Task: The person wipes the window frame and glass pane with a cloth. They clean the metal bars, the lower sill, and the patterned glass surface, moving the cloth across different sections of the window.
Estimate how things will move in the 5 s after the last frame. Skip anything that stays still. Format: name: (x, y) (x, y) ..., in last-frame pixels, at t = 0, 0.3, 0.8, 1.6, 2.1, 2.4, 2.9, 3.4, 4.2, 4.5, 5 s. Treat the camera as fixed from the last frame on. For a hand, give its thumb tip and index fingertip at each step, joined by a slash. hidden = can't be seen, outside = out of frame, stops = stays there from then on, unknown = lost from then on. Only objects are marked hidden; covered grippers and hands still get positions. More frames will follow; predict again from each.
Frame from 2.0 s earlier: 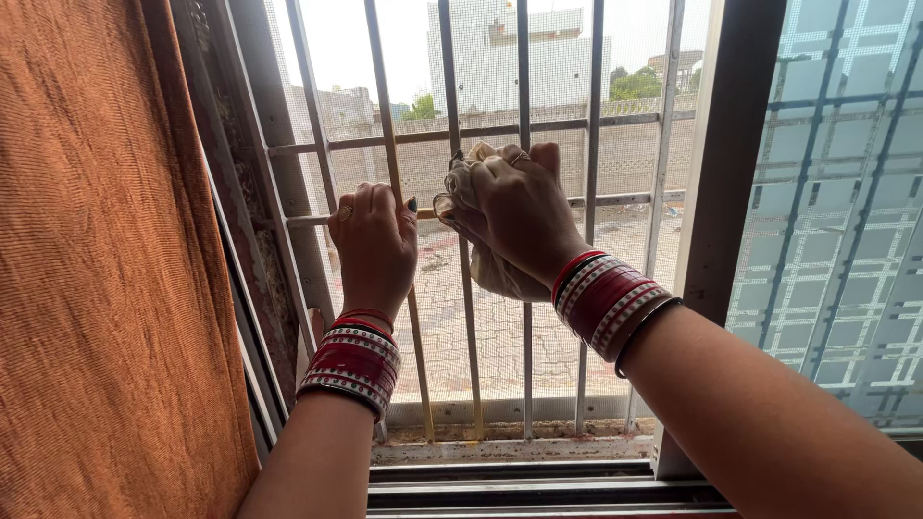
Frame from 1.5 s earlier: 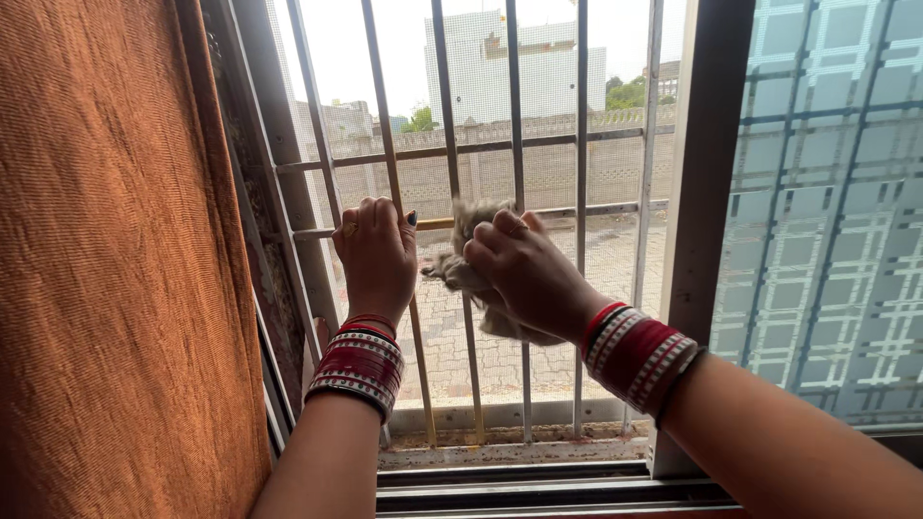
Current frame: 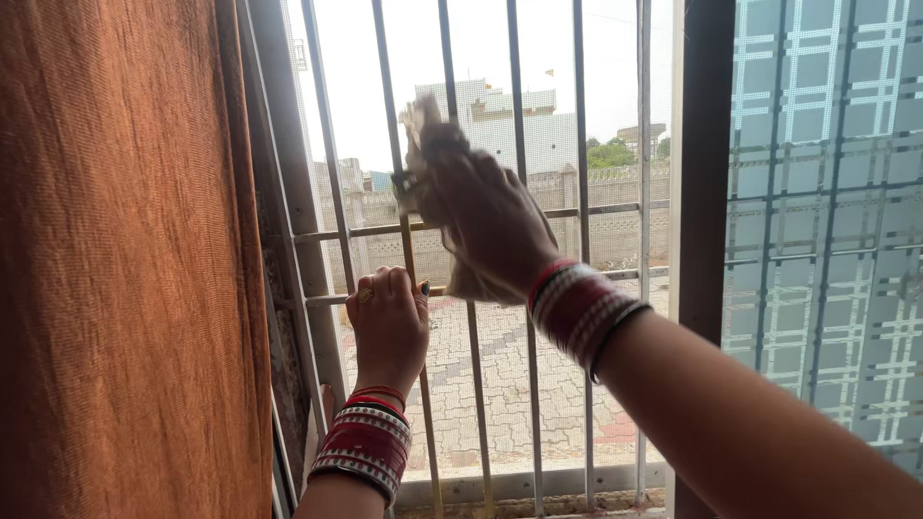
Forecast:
grey cleaning cloth: (444, 187) (460, 259) (403, 146) (480, 165) (488, 275) (491, 355) (518, 235) (551, 271) (625, 304) (666, 313) (722, 321)
sliding patterned glass window pane: (808, 252) (808, 252) (808, 252) (808, 252) (808, 252) (808, 252) (808, 252) (808, 252) outside outside outside
left hand: (421, 289)/(408, 284) (428, 268)/(389, 229) (429, 253)/(391, 205) (427, 265)/(377, 228) (419, 265)/(369, 225) (415, 272)/(369, 227) (420, 274)/(372, 231) (448, 284)/(415, 230) (575, 354)/(557, 281) (586, 346)/(579, 279) (641, 361)/(644, 294)
right hand: (435, 211)/(428, 139) (446, 287)/(426, 236) (373, 154)/(363, 77) (466, 189)/(458, 130) (467, 324)/(467, 265) (490, 395)/(484, 362) (505, 267)/(517, 209) (560, 304)/(544, 264) (634, 324)/(615, 296) (690, 320)/(676, 297) (754, 316)/(744, 291)

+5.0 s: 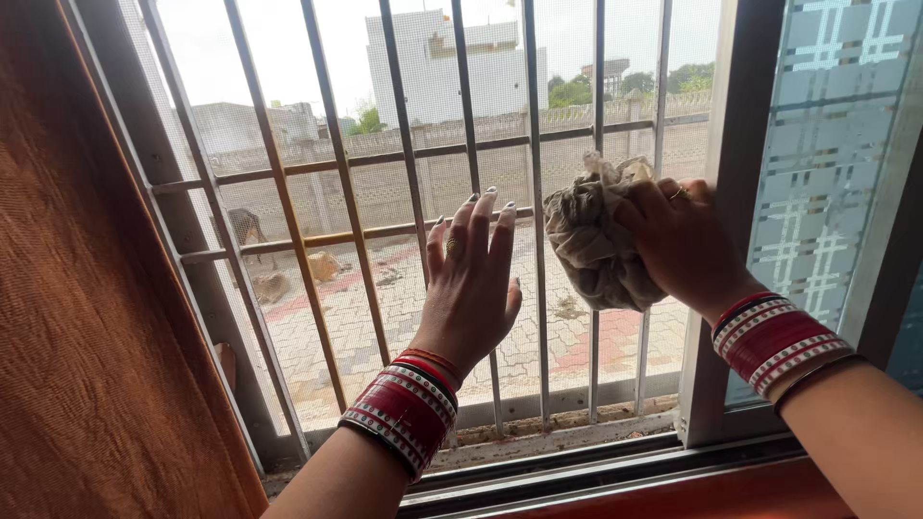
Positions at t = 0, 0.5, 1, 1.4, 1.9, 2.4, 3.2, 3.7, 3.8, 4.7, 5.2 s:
grey cleaning cloth: (598, 238) (657, 228) (738, 223) (772, 218) (705, 420) (685, 427) (679, 436) (808, 416) (804, 416) (805, 451) (787, 439)
sliding patterned glass window pane: (815, 202) (837, 212) (824, 322) (857, 336) (873, 325) stops
left hand: (511, 283)/(506, 211) (529, 297)/(528, 229) (539, 300)/(543, 239) (591, 327)/(595, 266) (641, 446)/(631, 392) (624, 431)/(615, 415) (613, 426)/(609, 415) (612, 415)/(608, 415) (611, 412)/(606, 413) (626, 420)/(609, 417) (704, 428)/(682, 421)
right hand: (629, 231)/(620, 205) (689, 226)/(681, 199) (769, 219)/(772, 205) (807, 221)/(803, 195) (712, 437)/(699, 384) (691, 442)/(672, 406) (691, 459)/(657, 421) (825, 418)/(807, 394) (828, 425)/(805, 392) (826, 480)/(802, 442) (801, 473)/(800, 429)

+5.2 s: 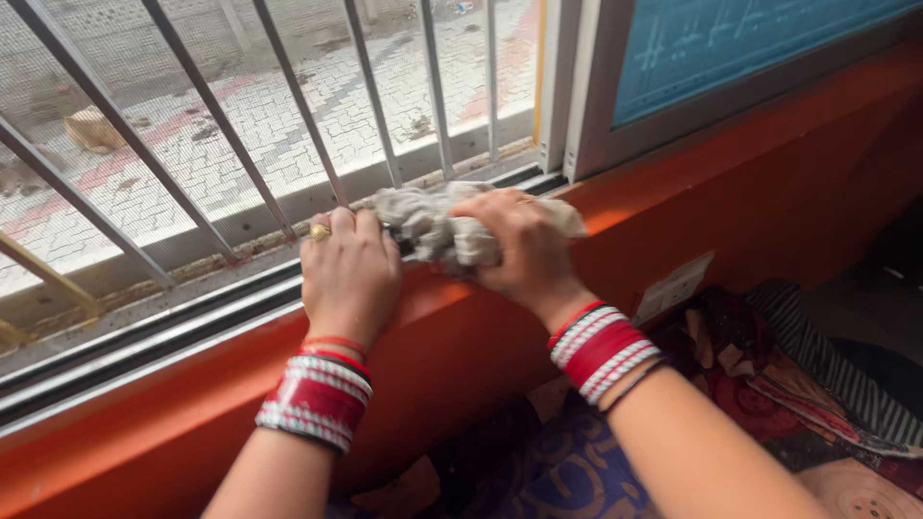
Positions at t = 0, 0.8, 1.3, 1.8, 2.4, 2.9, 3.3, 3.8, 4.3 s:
grey cleaning cloth: (450, 226) (423, 226) (520, 184) (550, 128) (562, 134) (552, 166) (597, 164) (607, 174) (552, 134)
sliding patterned glass window pane: (558, 87) (558, 87) (558, 87) (558, 87) (558, 87) (558, 87) outside (545, 10) (478, 24)
left hand: (389, 234)/(370, 231) (376, 232)/(361, 228) (376, 228)/(358, 227) (371, 231)/(353, 233) (377, 233)/(356, 234) (478, 140)/(468, 104) (555, 71)/(541, 79) (515, 83)/(496, 99) (389, 133)/(379, 151)
right hand: (466, 256)/(457, 212) (432, 247)/(414, 211) (546, 181)/(551, 146) (563, 135)/(610, 77) (572, 122)/(606, 84) (561, 174)/(567, 132) (593, 173)/(617, 130) (601, 181)/(633, 134) (553, 141)/(595, 80)

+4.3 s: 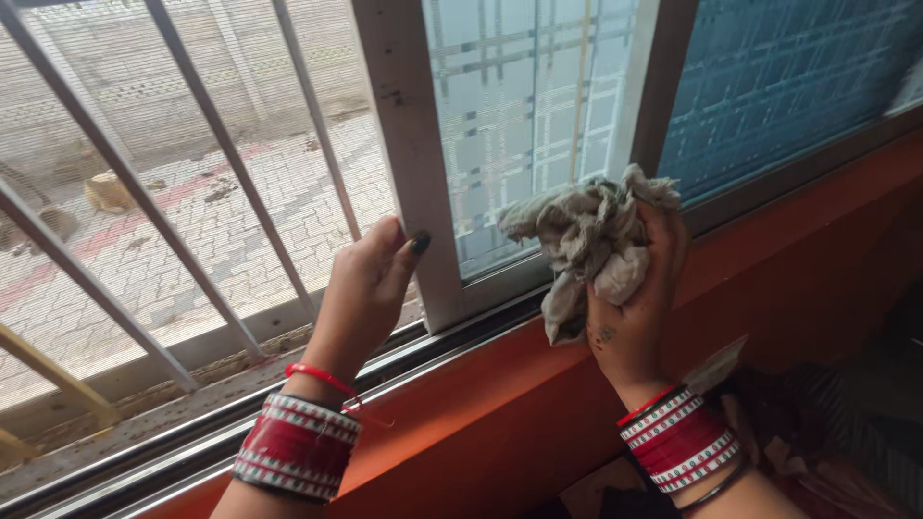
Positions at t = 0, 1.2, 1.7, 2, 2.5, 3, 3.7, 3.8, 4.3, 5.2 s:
grey cleaning cloth: (588, 245) (517, 255) (208, 384) (254, 379) (508, 275) (255, 387) (374, 355) (429, 324) (365, 75) outside
sliding patterned glass window pane: (512, 137) (391, 181) (311, 210) (284, 221) (289, 232) (289, 229) (293, 228) (294, 215) (291, 167) (243, 84)
left hand: (419, 238)/(406, 253) (220, 315)/(270, 304) (51, 378)/(114, 402) (17, 392)/(101, 393) (13, 394)/(106, 370) (15, 394)/(104, 389) (9, 399)/(96, 404) (14, 399)/(97, 409) outside/(91, 395) outside
right hand: (588, 251)/(635, 198) (523, 276)/(525, 219) (217, 415)/(178, 391) (253, 416)/(239, 398) (511, 288)/(515, 252) (221, 421)/(247, 372) (379, 367)/(376, 330) (449, 328)/(445, 294) (312, 162)/(342, 63) (304, 93)/(268, 20)

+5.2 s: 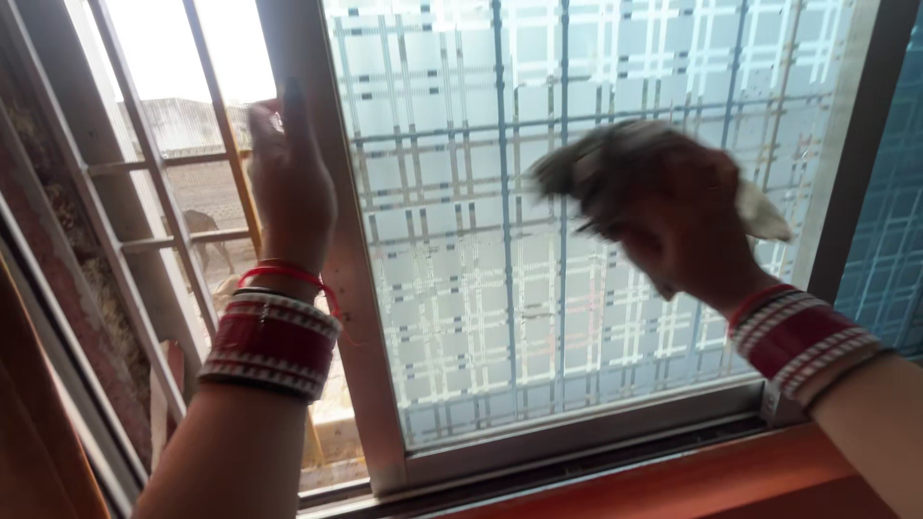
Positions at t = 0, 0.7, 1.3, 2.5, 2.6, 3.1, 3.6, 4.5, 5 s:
grey cleaning cloth: (627, 173) (395, 126) outside outside (399, 16) (441, 289) outside (406, 323) (405, 352)
sliding patterned glass window pane: (562, 231) (573, 185) (565, 183) (556, 163) (555, 169) (544, 170) (554, 184) (546, 226) (546, 236)
left hand: (292, 105)/(266, 83) (302, 118)/(319, 155) (305, 104)/(322, 158) (300, 99)/(322, 147) (296, 100)/(320, 146) (296, 102)/(320, 145) (300, 107)/(326, 144) (326, 251)/(343, 290) (318, 302)/(358, 301)
right hand: (612, 239)/(604, 204) (399, 184)/(393, 145) (491, 12)/outside (418, 10)/outside (367, 68)/outside (466, 331)/(428, 324) (499, 47)/(488, 30) (412, 371)/(395, 334) (437, 380)/(403, 374)

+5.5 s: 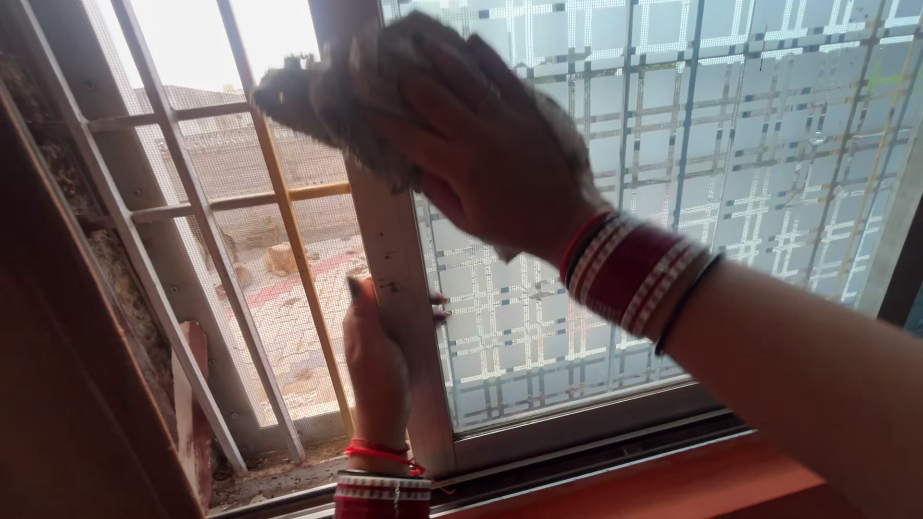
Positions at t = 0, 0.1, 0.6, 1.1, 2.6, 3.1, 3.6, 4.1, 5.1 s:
grey cleaning cloth: (382, 104) (380, 151) (442, 396) (519, 414) (707, 386) (721, 389) (505, 439) (736, 393) (706, 398)
sliding patterned glass window pane: (627, 216) (623, 221) (619, 220) (612, 228) (595, 257) (585, 259) (584, 263) (572, 265) (568, 267)
left hand: (342, 289)/(410, 274) (319, 303)/(413, 281) (339, 372)/(406, 348) (381, 393)/(416, 433) (376, 395)/(404, 439) (378, 397)/(415, 399) (381, 398)/(404, 433) (376, 394)/(400, 432) (386, 396)/(408, 424)
right hand: (399, 158)/(360, 96) (406, 199)/(370, 134) (469, 443)/(440, 438) (542, 442)/(530, 440) (711, 393)/(706, 366) (703, 394)/(700, 366) (499, 482)/(467, 440) (714, 419)/(711, 383) (656, 416)/(677, 360)

